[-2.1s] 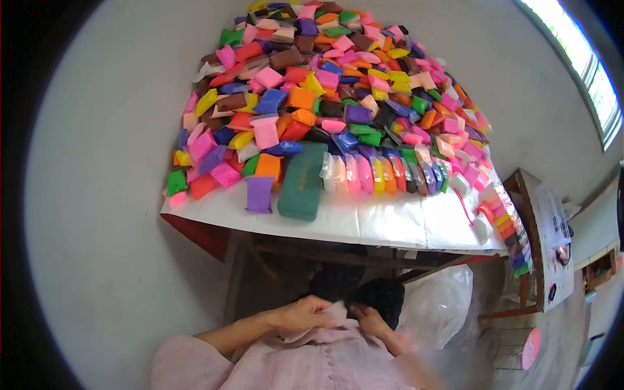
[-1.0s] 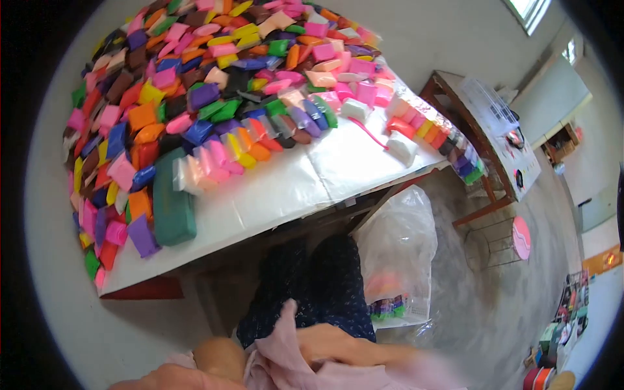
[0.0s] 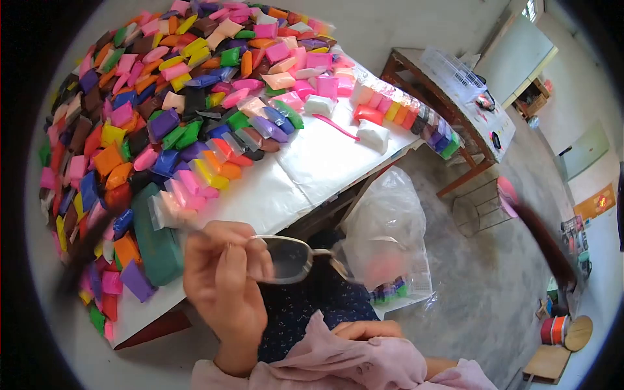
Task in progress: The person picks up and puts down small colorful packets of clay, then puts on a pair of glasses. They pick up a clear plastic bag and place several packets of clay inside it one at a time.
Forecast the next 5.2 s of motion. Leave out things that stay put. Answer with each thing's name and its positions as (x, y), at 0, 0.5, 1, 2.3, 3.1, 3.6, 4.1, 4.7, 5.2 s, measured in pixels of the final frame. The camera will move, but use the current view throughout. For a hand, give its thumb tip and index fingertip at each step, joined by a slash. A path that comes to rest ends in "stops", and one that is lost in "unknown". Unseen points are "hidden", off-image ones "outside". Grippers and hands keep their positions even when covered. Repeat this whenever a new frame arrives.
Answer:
metal-framed glasses: (320, 257) (289, 311) (299, 319) (308, 292) (308, 304) (309, 312) (303, 306) (296, 300) (321, 314)
left hand: (232, 247)/(232, 240) (245, 312)/(241, 307) (275, 315)/(274, 311) (272, 295)/(273, 292) (282, 304)/(280, 299) (265, 312)/(263, 309) (267, 313)/(263, 308) (253, 309)/(249, 302) (260, 319)/(260, 320)
right hand: (337, 372)/(328, 367) (342, 387)/(335, 383) (326, 388)/(320, 384) (328, 362)/(321, 360) (325, 381)/(317, 378) (318, 375)/(308, 373) (313, 368)/(302, 365) (344, 287)/(334, 273) (371, 283)/(378, 275)

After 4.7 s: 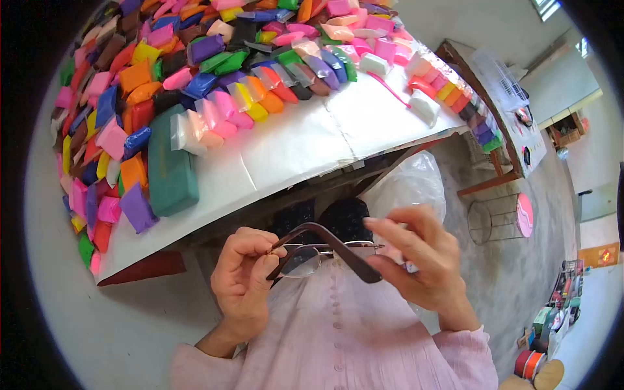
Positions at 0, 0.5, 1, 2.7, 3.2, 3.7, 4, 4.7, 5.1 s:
metal-framed glasses: (327, 254) (357, 274) outside hidden hidden hidden hidden hidden hidden
clear plastic bag: hidden hidden hidden hidden hidden hidden hidden (432, 276) (431, 253)
left hand: (273, 256)/(267, 247) (278, 271)/(279, 270) outside unknown
right hand: (380, 250)/(378, 230) (419, 249)/(432, 239) outside/(537, 375) unknown

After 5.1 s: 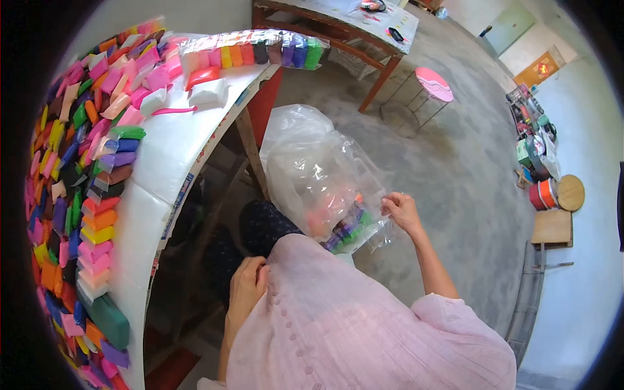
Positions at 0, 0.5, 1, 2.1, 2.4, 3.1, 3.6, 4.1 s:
clear plastic bag: (349, 193) (334, 187) (316, 189) (290, 222) (271, 219) (264, 239) (260, 241) (254, 223)
left hand: (265, 269)/(264, 263) (315, 200)/(312, 206) (273, 202)/(269, 200) (262, 260)/(257, 244) (248, 263)/(254, 255) (234, 239)/(220, 215) (235, 233)/(247, 236) (234, 231)/(242, 229)
right hand: (383, 200)/(382, 203) (377, 200)/(375, 200) (388, 201)/(385, 203) (336, 181)/(331, 183) (325, 171)/(333, 132) (288, 169)/(279, 121) (274, 192)/(280, 176) (256, 198)/(264, 199)

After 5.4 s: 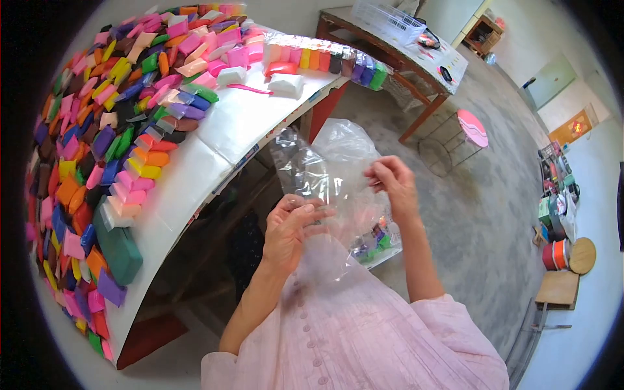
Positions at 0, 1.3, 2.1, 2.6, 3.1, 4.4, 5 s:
clear plastic bag: (317, 200) (316, 214) (313, 212) (316, 216) (320, 215) (312, 179) (324, 180)
left hand: (308, 205)/(308, 206) (314, 223)/(301, 200) (311, 229)/(298, 204) (312, 236)/(300, 210) (303, 221)/(311, 222) (350, 218)/(351, 207) (317, 239)/(315, 236)
right hand: (373, 166)/(371, 165) (353, 225)/(359, 224) (350, 218)/(360, 203) (340, 214)/(346, 209) (361, 194)/(363, 194) (365, 151)/(366, 146) (370, 112)/(373, 110)

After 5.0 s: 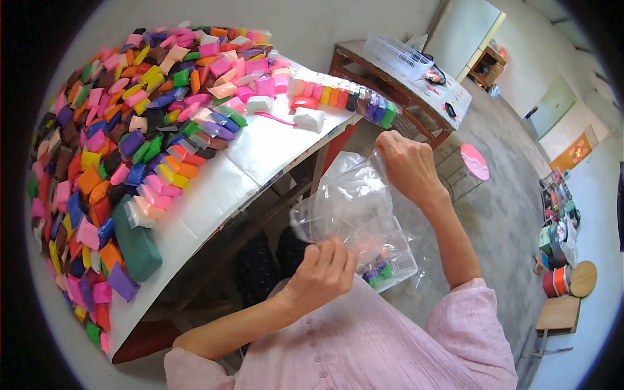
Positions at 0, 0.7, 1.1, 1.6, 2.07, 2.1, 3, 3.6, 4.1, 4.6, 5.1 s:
clear plastic bag: (341, 205) (242, 186) (213, 182) (220, 186) (227, 191) (226, 193) (224, 192) (228, 183) stops
left hand: (332, 255)/(331, 252) (298, 203)/(268, 177) (244, 189)/(219, 177) (237, 196)/(218, 172) (227, 219)/(194, 201) (227, 220)/(193, 202) (236, 199)/(228, 174) (241, 178)/(236, 168) (256, 180)/(237, 150) (258, 184)/(245, 151) (257, 183)/(250, 157)
right hand: (382, 149)/(385, 147) (266, 128)/(262, 118) (220, 163)/(217, 135) (251, 213)/(236, 199) (246, 184)/(253, 155) (245, 185)/(252, 155) (251, 188)/(249, 159) (280, 161)/(288, 141) (260, 146)/(269, 133) (276, 145)/(280, 135) (271, 142)/(281, 136)

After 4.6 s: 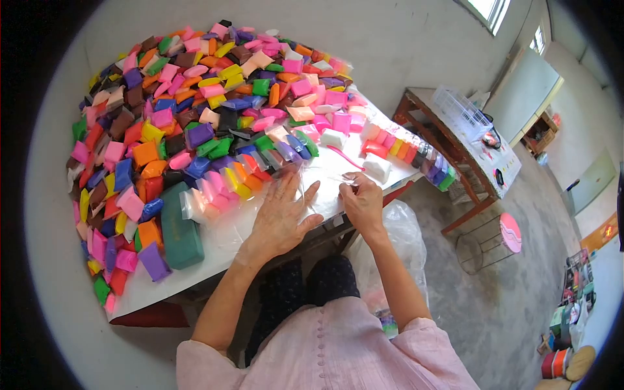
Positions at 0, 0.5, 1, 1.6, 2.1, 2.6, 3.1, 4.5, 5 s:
clear plastic bag: (288, 207) (287, 205) (286, 204) (289, 207) (289, 208) (280, 213) (277, 208) (276, 219) (277, 214)
blue and green clay packets: (302, 144) (302, 144) (302, 144) (302, 144) (302, 144) (302, 144) (300, 145) (342, 208) (340, 195)
left hand: (319, 217)/(315, 183) (319, 217)/(318, 190) (334, 205)/(333, 183) (338, 216)/(340, 188) (344, 226)/(344, 186) (332, 219)/(331, 190) (327, 225)/(327, 194) (316, 219)/(322, 188) (312, 215)/(316, 203)
right hand: (343, 184)/(348, 175) (340, 181)/(350, 178) (343, 177)/(350, 174) (348, 184)/(354, 178) (350, 196)/(357, 184) (348, 188)/(353, 184) (294, 134)/(306, 121) (341, 213)/(357, 194) (335, 197)/(354, 183)

